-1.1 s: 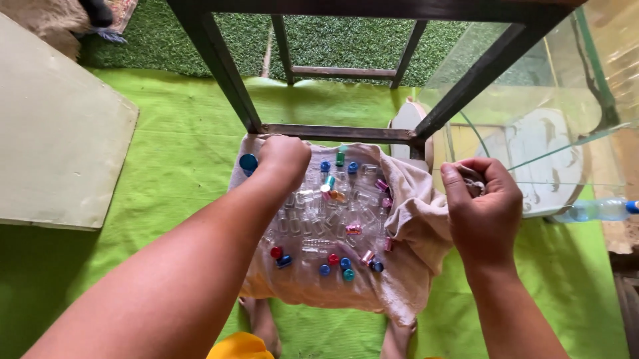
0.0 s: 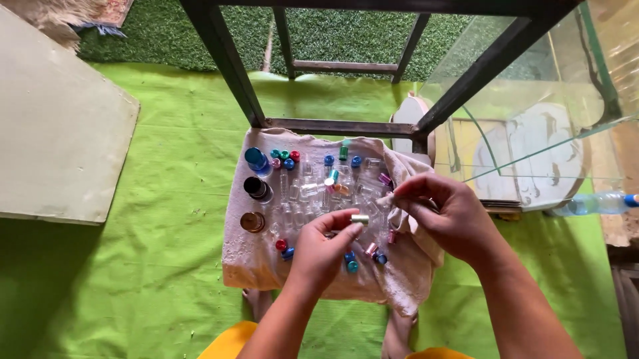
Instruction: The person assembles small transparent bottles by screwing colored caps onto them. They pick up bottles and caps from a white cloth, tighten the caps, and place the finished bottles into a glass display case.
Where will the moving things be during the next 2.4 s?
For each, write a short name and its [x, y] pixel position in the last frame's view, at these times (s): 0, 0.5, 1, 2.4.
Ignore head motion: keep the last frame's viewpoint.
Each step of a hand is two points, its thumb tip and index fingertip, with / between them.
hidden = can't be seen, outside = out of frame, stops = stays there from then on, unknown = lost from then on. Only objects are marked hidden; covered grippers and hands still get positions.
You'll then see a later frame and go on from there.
light green metallic cap: [359, 218] [376, 211] [381, 216] [373, 216]
left hand: [362, 231]/[361, 214] [369, 211]/[375, 218] [377, 215]/[378, 218] [368, 203]/[380, 228]
right hand: [403, 205]/[393, 191] [391, 214]/[387, 203] [393, 224]/[386, 215] [380, 221]/[374, 212]

